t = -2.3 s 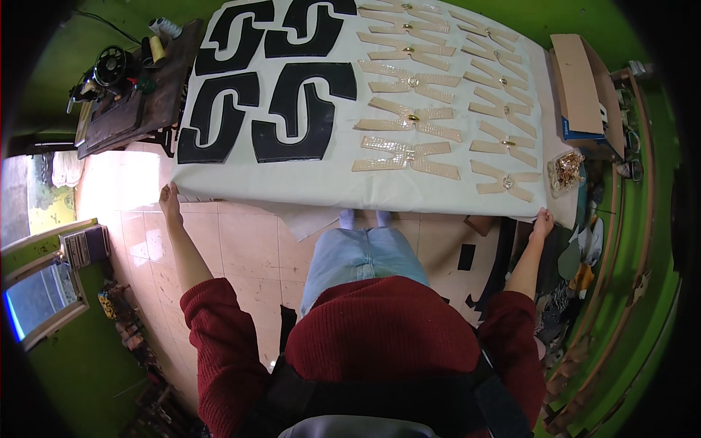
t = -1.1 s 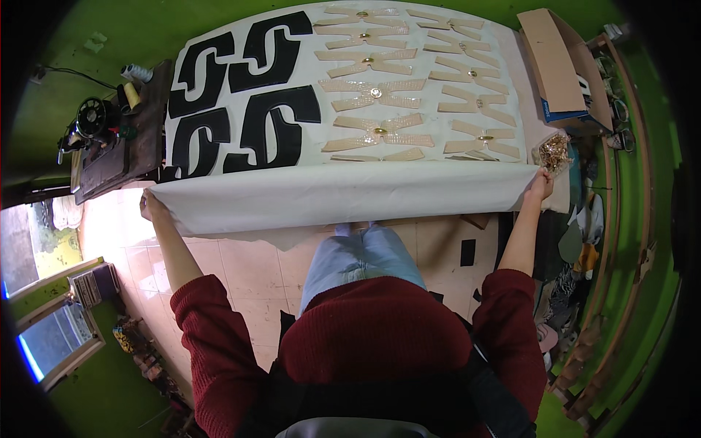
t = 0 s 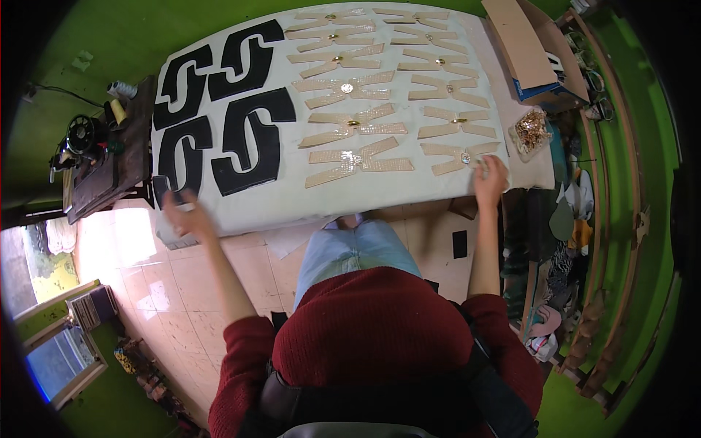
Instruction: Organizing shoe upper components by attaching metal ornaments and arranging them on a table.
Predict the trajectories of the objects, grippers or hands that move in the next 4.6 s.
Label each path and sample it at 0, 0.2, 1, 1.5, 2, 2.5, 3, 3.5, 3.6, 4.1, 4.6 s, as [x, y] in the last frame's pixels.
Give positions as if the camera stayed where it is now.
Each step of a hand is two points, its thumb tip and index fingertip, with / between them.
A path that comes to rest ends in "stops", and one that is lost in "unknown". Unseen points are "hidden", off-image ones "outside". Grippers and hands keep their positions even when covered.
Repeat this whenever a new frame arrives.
beige crossed-strap upper with ornament: [355, 161] [355, 161] [364, 168] [480, 69] [542, 54] [523, 60] hidden hidden hidden hidden hidden
beige crossed-strap upper with round silver ornament: [464, 158] [454, 155] [476, 150] [541, 82] [558, 55] [530, 59] [551, 56] hidden hidden hidden hidden
left hand: [187, 192]/[170, 191] [322, 182]/[318, 160] [366, 174]/[363, 163] [483, 72]/[479, 69] [546, 52]/[537, 45] [519, 66]/[514, 56] [421, 103]/[422, 97] [217, 237]/[207, 235] [199, 237]/[188, 238] [177, 229]/[168, 235] [143, 240]/[149, 240]
right hand: [480, 167]/[485, 157] [453, 160]/[453, 143] [464, 152]/[466, 147] [521, 75]/[515, 74] [550, 46]/[543, 46] [536, 57]/[540, 57] [485, 113]/[482, 107] [478, 170]/[491, 154] [479, 173]/[496, 162] [498, 176]/[505, 174] [515, 159]/[521, 159]

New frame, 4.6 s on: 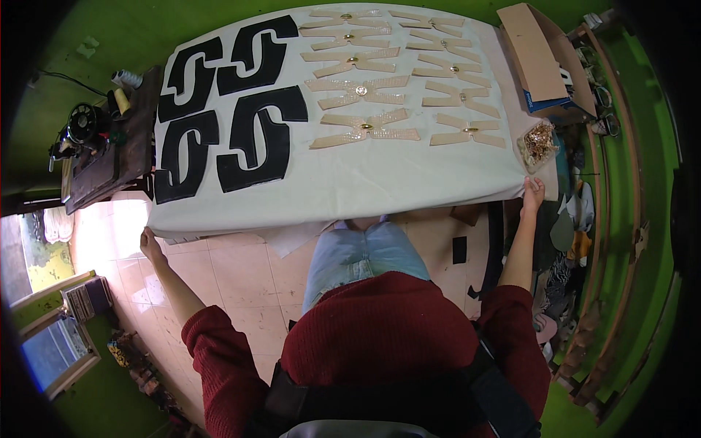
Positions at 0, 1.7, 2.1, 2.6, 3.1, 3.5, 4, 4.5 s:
large white sheet: [340, 175] [336, 182] [336, 187] [334, 187] [330, 169] [324, 142] [333, 168] [328, 173]
left hand: [146, 226]/[151, 226] [158, 193]/[142, 202] [172, 209]/[152, 216] [156, 225]/[158, 229] [104, 212]/[106, 212] [91, 156]/[96, 159] [158, 188]/[138, 176] [157, 218]/[152, 224]
right hand: [526, 177]/[532, 177] [507, 155]/[529, 137] [500, 178]/[518, 171] [518, 177]/[518, 177] [552, 130]/[560, 129] [545, 80]/[554, 81] [503, 127]/[523, 105] [512, 151]/[513, 151]

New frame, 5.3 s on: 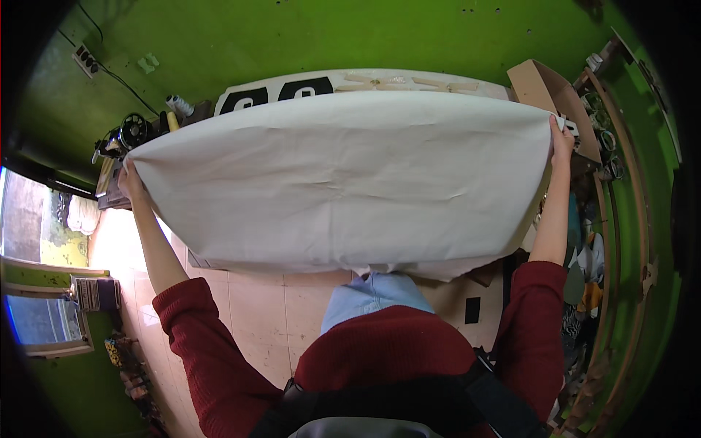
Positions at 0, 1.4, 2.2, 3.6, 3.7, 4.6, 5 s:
large white sheet: [340, 181] [337, 204] [321, 169] [342, 147] [342, 149] [325, 184] [321, 194]
left hand: [129, 157]/[131, 159] [183, 211]/[180, 214] [146, 126]/[145, 126] [193, 108]/[192, 114] [194, 114]/[194, 121] [183, 234]/[183, 239] [172, 248]/[174, 252]
right hand: [553, 118]/[552, 118] [512, 153]/[522, 154] [546, 122]/[557, 131] [488, 100]/[495, 104] [489, 100]/[495, 103] [423, 211]/[439, 195] [436, 208]/[447, 192]

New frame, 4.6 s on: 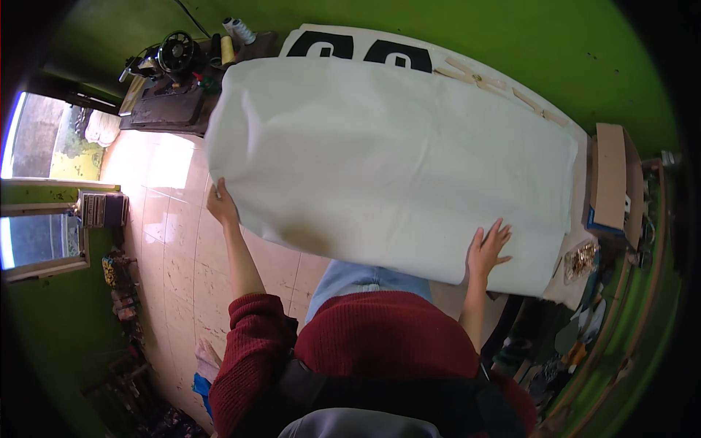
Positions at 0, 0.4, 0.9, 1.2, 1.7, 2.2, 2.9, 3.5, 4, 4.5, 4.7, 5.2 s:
large white sheet: [400, 170] [394, 180] [419, 185] [419, 197] [436, 205] [426, 193] [407, 187] [428, 197] [423, 210] [410, 223] [404, 219] [407, 212]
left hand: [218, 181]/[216, 184] [202, 196]/[203, 198] [235, 205]/[231, 196] [217, 193]/[212, 192] [211, 101]/[199, 105] [234, 112]/[200, 126] [377, 271]/[384, 240] [394, 262]/[417, 253] [359, 288]/[382, 278] [346, 305]/[360, 295] [348, 320]/[352, 310] [232, 225]/[208, 222]
right hand: [481, 227]/[500, 217] [492, 228]/[506, 216] [532, 269]/[545, 275] [548, 265]/[550, 265] [593, 206]/[595, 212] [468, 243]/[482, 221] [494, 226]/[509, 211] [473, 281]/[469, 264] [473, 316]/[464, 302] [447, 236]/[450, 209] [429, 258]/[431, 228] [423, 283]/[426, 255]

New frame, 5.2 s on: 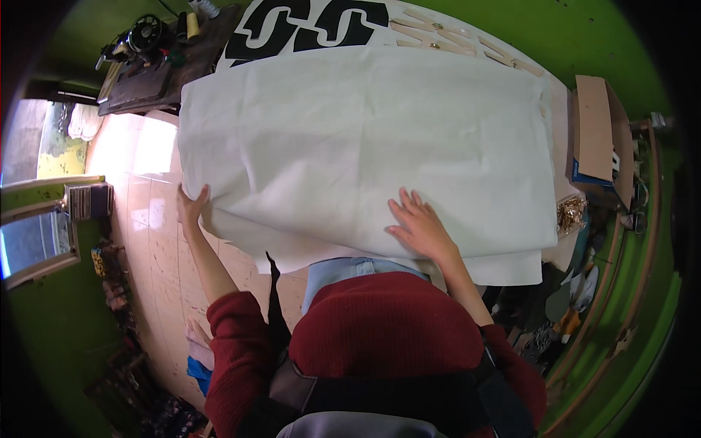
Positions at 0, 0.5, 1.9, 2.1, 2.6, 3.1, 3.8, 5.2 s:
large white sheet: [372, 159] [351, 154] [379, 145] [382, 141] [397, 134] [395, 116] [409, 75] [386, 100]
left hand: [202, 184]/[180, 182] [201, 183]/[203, 185] [189, 125]/[192, 125] [188, 121]/[189, 124] [181, 145]/[182, 145] [151, 107]/[155, 104] outside/[203, 0] [200, 79]/[190, 93]
right hand: [391, 232]/[394, 203] [315, 194]/[310, 166] [464, 130]/[473, 116] [515, 138]/[523, 132] [540, 154]/[549, 160] [571, 146]/[570, 148] [600, 116]/[603, 124] [447, 117]/[457, 98]

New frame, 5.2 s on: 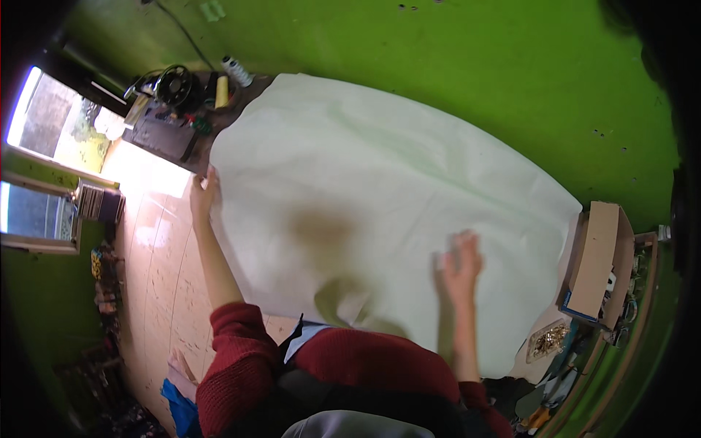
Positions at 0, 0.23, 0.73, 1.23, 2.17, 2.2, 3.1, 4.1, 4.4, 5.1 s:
large white sheet: [394, 219] [382, 222] [334, 248] [337, 264] [354, 228] [352, 228] [353, 251] [327, 192] [341, 190] [337, 201]
left hand: [216, 168]/[206, 174] [235, 231]/[215, 228] [238, 254]/[233, 250] [238, 232]/[238, 216] [275, 168]/[266, 169] [275, 167]/[266, 168] [239, 214]/[236, 203] [246, 175]/[252, 160] [264, 175]/[267, 172] [259, 177]/[259, 177]
right hand: [448, 257]/[462, 237] [334, 300]/[341, 272] [242, 299]/[252, 259] [305, 252]/[306, 223] [398, 330]/[408, 306] [378, 331]/[386, 309] [229, 289]/[228, 272] [289, 76]/[305, 82] [302, 75]/[321, 78] [288, 82]/[301, 81]

